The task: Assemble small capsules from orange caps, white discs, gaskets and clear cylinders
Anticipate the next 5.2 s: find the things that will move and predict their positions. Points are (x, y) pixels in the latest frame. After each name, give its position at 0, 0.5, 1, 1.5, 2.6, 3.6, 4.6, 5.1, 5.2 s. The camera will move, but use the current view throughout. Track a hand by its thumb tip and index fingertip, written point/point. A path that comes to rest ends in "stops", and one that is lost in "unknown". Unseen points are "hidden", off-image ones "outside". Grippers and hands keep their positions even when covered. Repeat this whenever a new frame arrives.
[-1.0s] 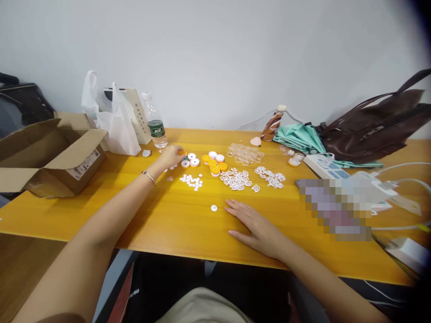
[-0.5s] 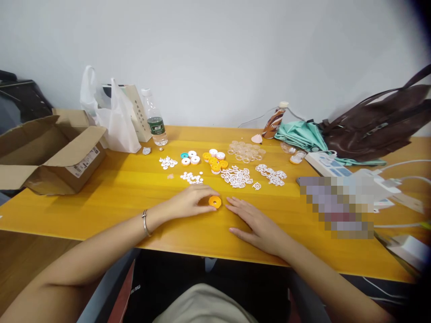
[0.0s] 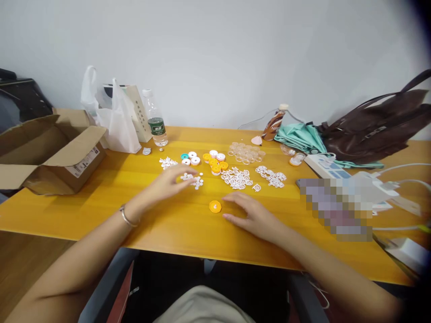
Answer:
left hand: (194, 180)/(197, 174) (170, 176)/(170, 177) (172, 176)/(173, 178) (173, 176)/(173, 178) (182, 181)/(181, 180) (218, 204)/(219, 201) (216, 207)/(216, 207) stops
right hand: (226, 214)/(221, 202) (226, 199)/(223, 196) (226, 199)/(223, 195) (226, 199)/(223, 198) (225, 200)/(222, 199) (221, 201)/(220, 205) (219, 212)/(218, 205) stops

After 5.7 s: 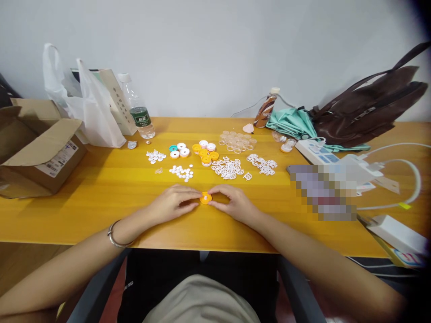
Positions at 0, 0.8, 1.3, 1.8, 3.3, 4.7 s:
left hand: (197, 205)/(206, 198) (196, 206)/(206, 200) (197, 208)/(206, 200) (194, 201)/(202, 194) (171, 170)/(172, 173) (197, 202)/(198, 203)
right hand: (209, 202)/(207, 196) (209, 202)/(204, 200) (209, 203)/(206, 203) (209, 202)/(206, 196) (206, 205)/(202, 187) (206, 208)/(200, 190)

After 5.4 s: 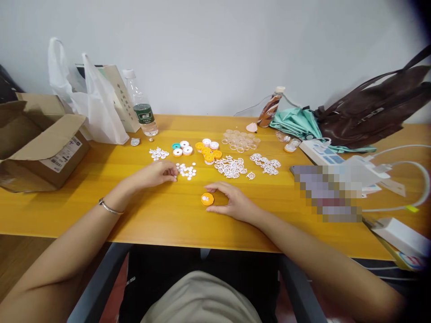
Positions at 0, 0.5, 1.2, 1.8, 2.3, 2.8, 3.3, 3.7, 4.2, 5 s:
orange round cap: (207, 199) (207, 199) (208, 199) (208, 198) (207, 198) (211, 193) (213, 187) stops
small white disc: (205, 198) (204, 198) (204, 198) (204, 198) (205, 196) (209, 190) hidden hidden hidden hidden
small white disc: (176, 179) (198, 183) (205, 192) (212, 200) (211, 200) (214, 197) hidden hidden hidden hidden
left hand: (177, 179)/(177, 177) (197, 185)/(199, 185) (208, 205)/(209, 193) (208, 204)/(211, 196) (207, 204)/(212, 195) (208, 196)/(214, 186) (210, 189)/(210, 188) stops
right hand: (209, 210)/(205, 190) (216, 191)/(214, 184) (217, 197)/(213, 199) (216, 201)/(212, 203) (217, 200)/(211, 198) (216, 195)/(215, 185) (215, 194)/(213, 181) (214, 192)/(214, 183) (213, 194)/(215, 186) (213, 193)/(214, 182)

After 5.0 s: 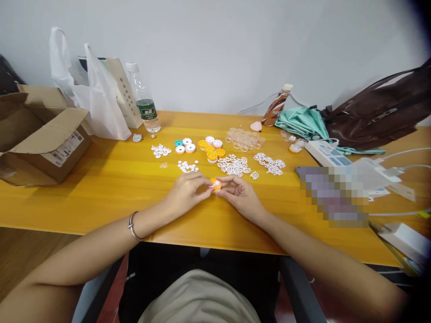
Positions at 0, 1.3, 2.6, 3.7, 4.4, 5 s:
white round cap: (210, 140) (210, 140) (210, 140) (211, 138) (198, 173) (211, 184)
left hand: (213, 189)/(213, 188) (211, 193)/(213, 180) (213, 190)/(213, 182) (211, 141)/(213, 139) (194, 171)/(202, 166) (215, 189)/(212, 184)

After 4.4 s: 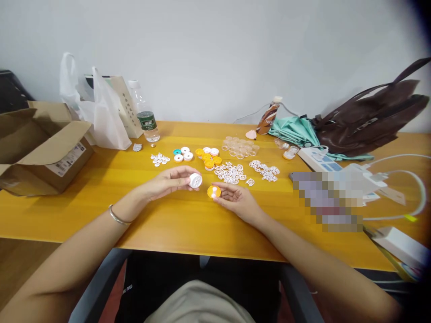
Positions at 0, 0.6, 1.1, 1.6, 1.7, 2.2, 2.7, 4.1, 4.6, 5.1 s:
white round cap: (195, 180) (207, 191) (209, 193) (210, 195) (211, 196) (207, 197) (203, 198) stops
white perforated gasket: hidden hidden hidden hidden hidden hidden hidden (263, 177) (250, 171) (212, 195)
left hand: (192, 179)/(199, 173) (212, 196)/(209, 191) (213, 198)/(210, 193) (215, 202)/(212, 196) (215, 203)/(212, 197) (211, 207)/(214, 195) (204, 205)/(208, 196) (185, 180)/(185, 180) (190, 175)/(192, 173) (206, 196)/(207, 194)
right hand: (215, 200)/(211, 185) (212, 203)/(209, 187) (211, 203)/(208, 188) (212, 203)/(213, 191) (212, 203)/(214, 192) (213, 205)/(211, 194) (227, 180)/(227, 180) (263, 178)/(261, 177) (250, 168)/(253, 167) (221, 179)/(226, 178)

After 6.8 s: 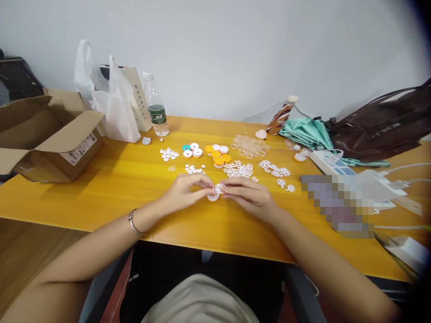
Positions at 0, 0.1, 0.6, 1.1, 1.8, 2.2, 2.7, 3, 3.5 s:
white perforated gasket: hidden hidden hidden hidden (251, 167) (235, 174) (222, 184) (223, 185) hidden
left hand: (214, 192)/(213, 190) (215, 192)/(213, 190) (217, 192)/(214, 192) (214, 191)/(213, 189) (212, 188)/(211, 185) (213, 188)/(214, 185) (213, 191)/(215, 188) (213, 193)/(215, 191) (214, 202)/(211, 192)
right hand: (229, 196)/(219, 192) (229, 196)/(220, 192) (231, 201)/(218, 195) (242, 171)/(235, 166) (255, 168)/(252, 166) (237, 178)/(234, 168) (222, 189)/(219, 183) (222, 191)/(224, 177) (219, 190)/(211, 187)

